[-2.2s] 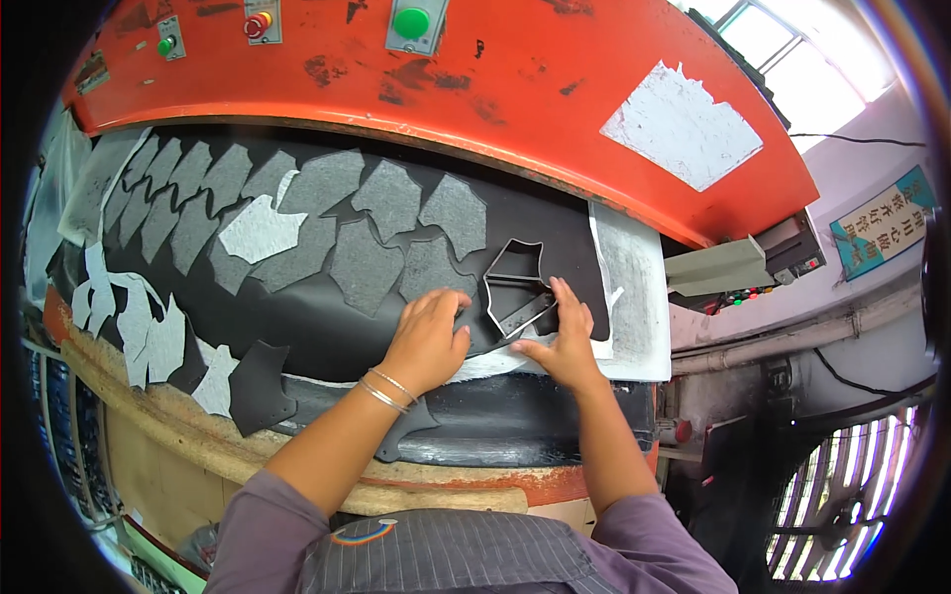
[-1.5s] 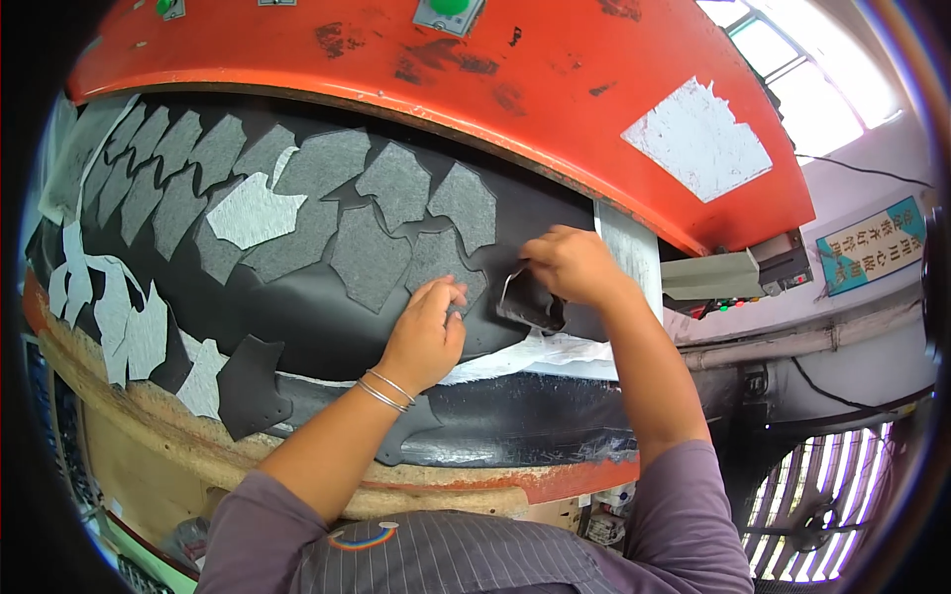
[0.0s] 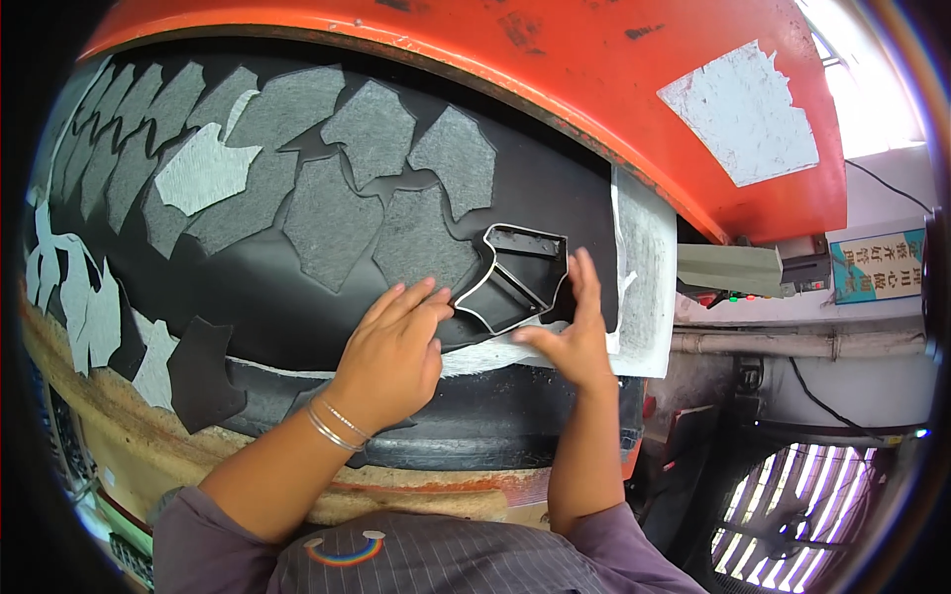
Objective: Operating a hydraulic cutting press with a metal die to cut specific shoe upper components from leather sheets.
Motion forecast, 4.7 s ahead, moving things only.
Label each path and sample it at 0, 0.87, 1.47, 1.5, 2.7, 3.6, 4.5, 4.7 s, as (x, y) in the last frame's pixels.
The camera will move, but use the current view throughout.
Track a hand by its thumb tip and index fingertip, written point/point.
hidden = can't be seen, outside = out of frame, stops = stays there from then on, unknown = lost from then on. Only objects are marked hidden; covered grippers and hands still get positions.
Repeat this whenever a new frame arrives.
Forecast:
metal cutting die: (514, 278) (514, 270) (526, 206) (526, 206) (526, 206) (590, 347) (537, 178) (539, 177)
sliding press table with leather sheet: (319, 304) (319, 304) (319, 304) (319, 304) (317, 169) (316, 284) stops
black cut leather piece: hidden hidden hidden hidden hidden (514, 334) (439, 368) (439, 368)
left hand: (431, 343)/(445, 316) (439, 362)/(451, 309) (284, 148)/(287, 116) (233, 96)/(243, 80) (320, 357)/(314, 345) (523, 317)/(525, 272) (468, 227)/(478, 207) (469, 229)/(481, 207)
right hand: (511, 341)/(571, 260) (528, 314)/(552, 265) (586, 223)/(630, 178) (577, 203)/(624, 154) (327, 379)/(368, 346) (578, 323)/(559, 300) (556, 188)/(574, 173) (571, 206)/(572, 178)

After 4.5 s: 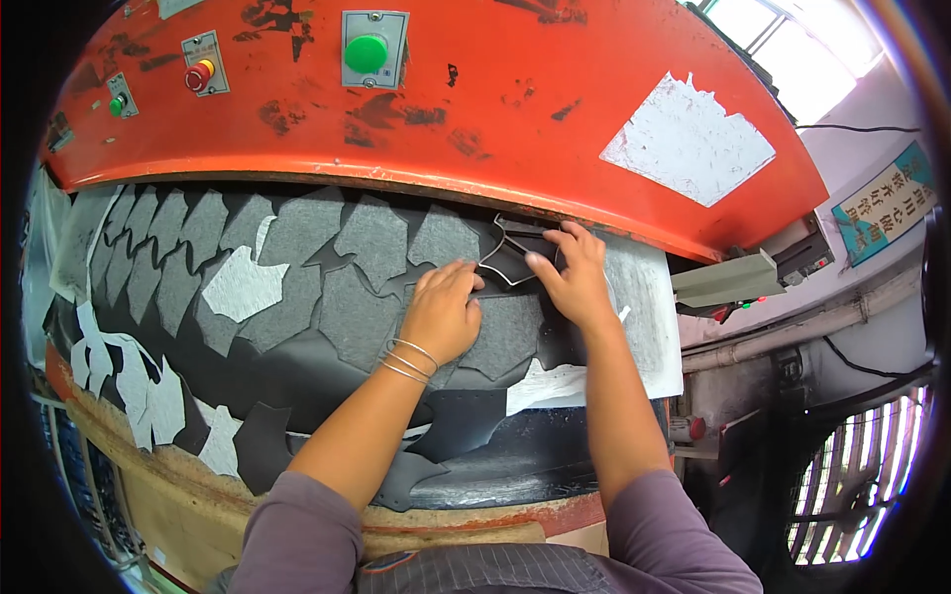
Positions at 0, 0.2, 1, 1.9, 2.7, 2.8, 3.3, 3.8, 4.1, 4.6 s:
left hand: (473, 302)/(478, 284) (474, 304)/(480, 284) (448, 290)/(444, 271) (424, 276)/(416, 260) (474, 304)/(478, 281) (477, 302)/(482, 278) (480, 296)/(482, 272) (477, 293)/(480, 270) (480, 301)/(481, 277) (424, 254)/(416, 217)
right hand: (541, 253)/(555, 235) (558, 265)/(553, 241) (544, 237)/(553, 239) (509, 220)/(482, 212) (552, 244)/(559, 238) (550, 255)/(563, 231) (543, 302)/(564, 244) (544, 296)/(562, 240) (543, 302)/(562, 249) (552, 288)/(584, 240)

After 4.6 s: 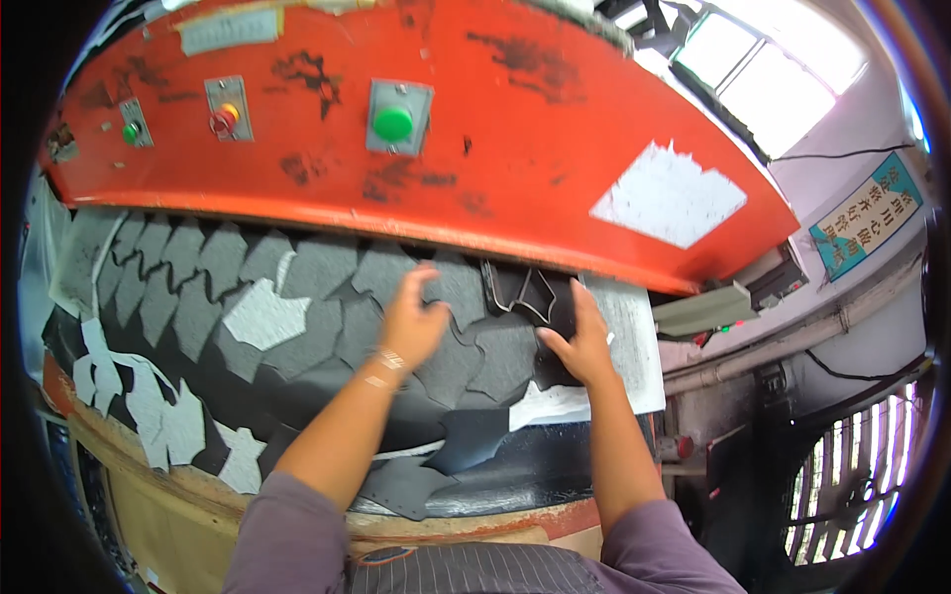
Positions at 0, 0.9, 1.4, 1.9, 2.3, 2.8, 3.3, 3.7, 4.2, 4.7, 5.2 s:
metal cutting die: (519, 291) (519, 291) (519, 291) (519, 291) (519, 291) (519, 291) (549, 361) (569, 447) (576, 354) stops
black metal cutting die: hidden (653, 14) (653, 14) (653, 14) (646, 18) (701, 82) stops
sliding press table with leather sheet: (334, 386) (334, 386) (383, 319) (373, 378) (402, 440) stops
black cut leather piece: hidden hidden hidden hidden hidden hidden (517, 367) (528, 361) (533, 352) (444, 408) (440, 414)
left hand: (435, 306)/(429, 273) (113, 157)/(107, 131) (395, 445)/(387, 437) (409, 515)/(398, 516) (438, 557)/(421, 548) (421, 541)/(406, 537) (504, 431)/(491, 389) (518, 379)/(511, 320) (513, 347)/(493, 323) (469, 403)/(460, 373) (530, 413)/(532, 384)
right hand: (546, 334)/(576, 292) (349, 150)/(376, 143) (441, 468)/(450, 435) (548, 348)/(564, 304) (676, 22)/(673, 11) (546, 276)/(567, 227) (546, 388)/(547, 359) (571, 446)/(560, 431) (566, 336)/(587, 337) (584, 365)/(589, 350) (569, 400)/(605, 325)

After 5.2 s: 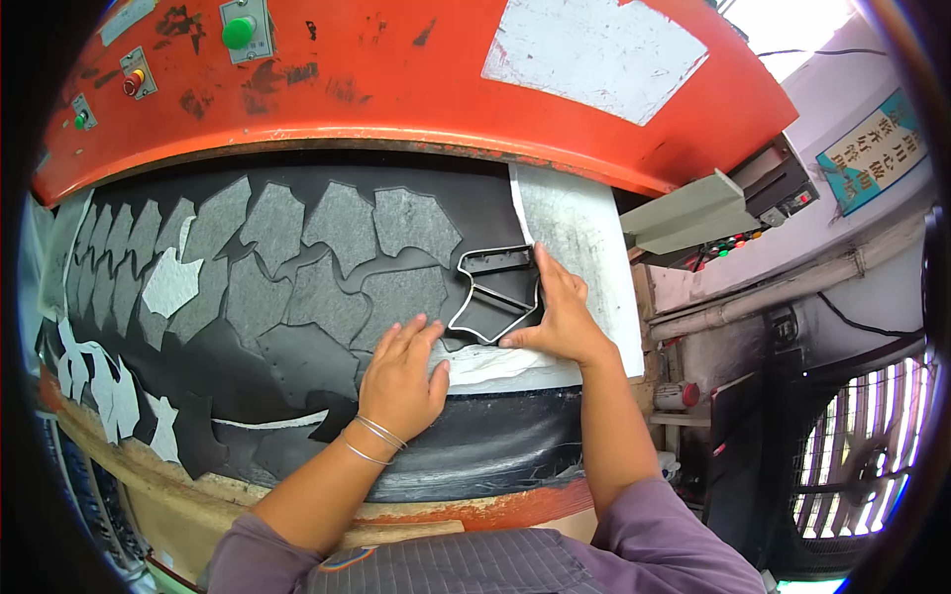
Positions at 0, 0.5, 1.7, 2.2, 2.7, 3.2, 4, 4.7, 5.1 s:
metal cutting die: (496, 293) (493, 299) (441, 162) (460, 184) (476, 203) (489, 218) (506, 221) (480, 229) (466, 211)
sliding press table with leather sheet: (312, 353) (312, 353) (312, 353) (312, 353) (274, 260) (310, 363) stops
black cut leather piece: hidden hidden hidden hidden hidden hidden (507, 404) (494, 406) (489, 408)
left hand: (440, 366)/(436, 327) (448, 377)/(443, 338) (94, 175)/(85, 168) (89, 201)/(90, 181) (284, 397)/(283, 385) (375, 334)/(386, 326) (498, 395)/(507, 361) (490, 384)/(495, 356) (490, 385)/(495, 360)
right hand: (504, 349)/(545, 247) (490, 367)/(551, 268) (220, 175)/(256, 98) (206, 183)/(240, 153) (329, 425)/(332, 387) (435, 249)/(495, 238) (507, 261)/(498, 251) (464, 213)/(461, 212) (503, 209)/(511, 210)

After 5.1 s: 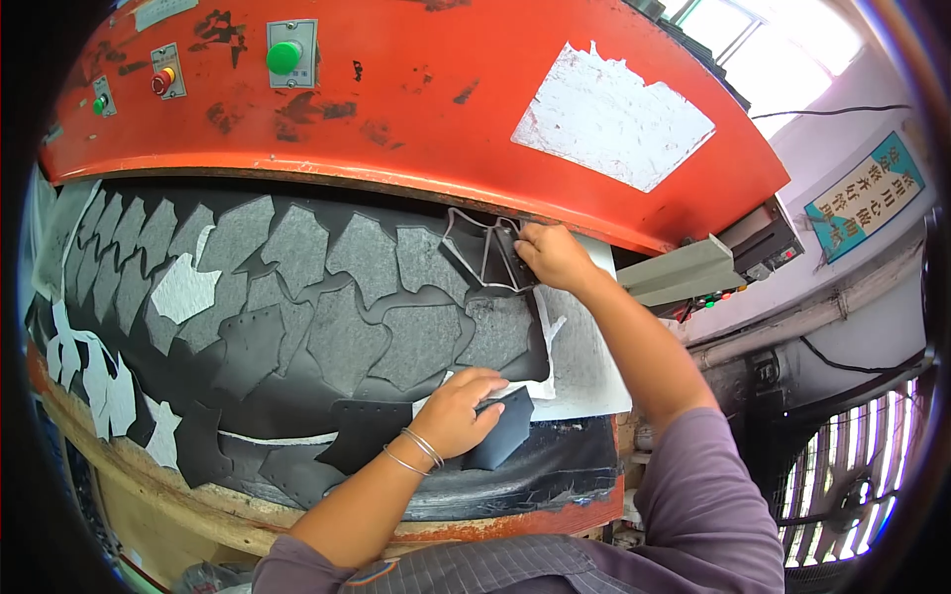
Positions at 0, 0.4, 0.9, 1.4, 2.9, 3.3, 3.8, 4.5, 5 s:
metal cutting die: (487, 249) (501, 249) (503, 234) (530, 221) (500, 249) (500, 249) (500, 249) (500, 249) (510, 247)
black cut leather piece: (366, 432) (366, 432) (366, 432) (366, 432) (366, 432) (366, 432) (366, 432) (366, 432) (393, 455)
black cut leather piece: (501, 429) (504, 427) (511, 406) stops
left hand: (499, 410)/(505, 386) (501, 407)/(506, 385) (435, 272)/(426, 230) (403, 230)/(405, 172) (406, 252)/(404, 211) (90, 164)/(70, 161) (215, 417)/(220, 411) (353, 498)/(333, 475) (378, 447)/(354, 447)
right hand: (518, 249)/(524, 251) (530, 248)/(536, 254) (508, 292)/(540, 237) (511, 273)/(533, 219) (524, 287)/(556, 239) (266, 165)/(310, 123) (349, 489)/(360, 456) (437, 454)/(437, 434) (482, 274)/(494, 263)

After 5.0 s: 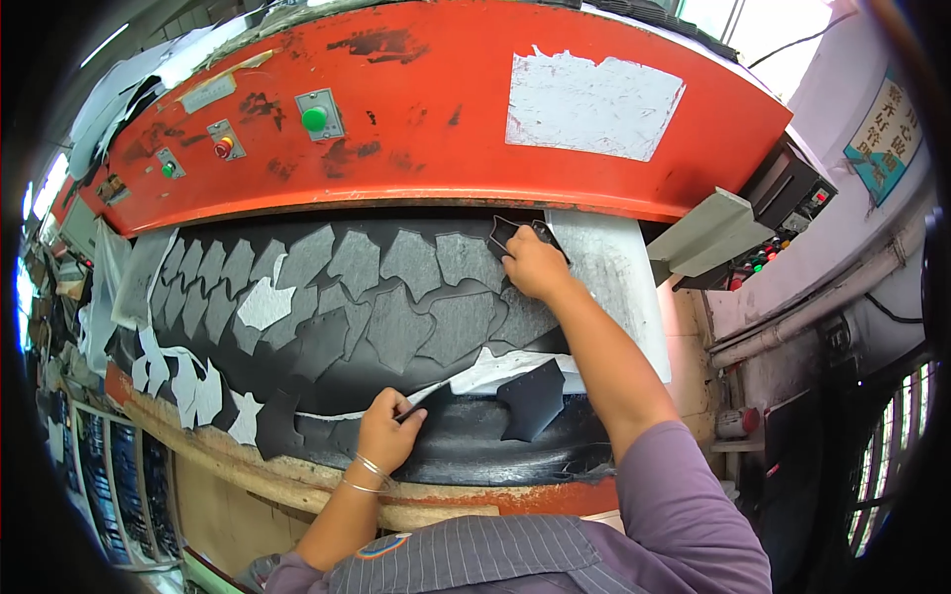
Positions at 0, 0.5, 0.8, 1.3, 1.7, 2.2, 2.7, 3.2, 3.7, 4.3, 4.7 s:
metal cutting die: (523, 242) (521, 418) (521, 466) (515, 475) stops
black cut leather piece: (421, 408) (502, 483) (451, 518) (288, 448) (245, 452) (201, 400) (202, 408) (147, 380) (153, 377) (148, 365) (156, 372)
black cut leather piece: (318, 343) (318, 343) (318, 343) (318, 343) (318, 343) (318, 343) (315, 361) (289, 332) (287, 311) (211, 347) (218, 418)
black cut leather piece: (532, 399) (532, 399) (532, 399) (545, 406) (559, 412) (398, 455) (323, 359) (292, 331) (288, 311) (209, 345) (216, 418)
black cut leather piece: (278, 426) (278, 426) (278, 426) (303, 449) (269, 450) (223, 403) (228, 410) (158, 382) (164, 379) (158, 367) (165, 376)
black cut leather piece: (378, 432) (378, 432) (378, 432) (378, 432) (378, 432) (399, 463) (338, 363) (309, 334) (303, 313) (236, 348) (239, 424)
white cut fabric piece: (264, 304) (264, 304) (264, 304) (264, 304) (264, 304) (264, 304) (264, 304) (264, 304) (275, 326) (195, 367) (212, 439)
white cut fabric piece: (244, 417) (244, 417) (244, 417) (244, 417) (291, 432) (307, 431) stops
left hand: (419, 414)/(399, 413) (506, 469)/(504, 455) (464, 494)/(452, 482) (299, 445)/(255, 414) (261, 441)/(255, 427) (213, 396)/(197, 378) (217, 409)/(205, 384) (151, 378)/(143, 375) (158, 377)/(146, 373) (149, 357)/(149, 356) (157, 367)/(150, 357)
right hand: (503, 267)/(513, 258) (541, 448)/(534, 450) (528, 506)/(533, 495) (542, 421)/(560, 376) (552, 426)/(572, 413) (400, 459)/(426, 434) (332, 371)/(349, 361) (289, 331)/(306, 305) (290, 304)/(307, 287) (213, 351)/(227, 337) (225, 423)/(238, 397)

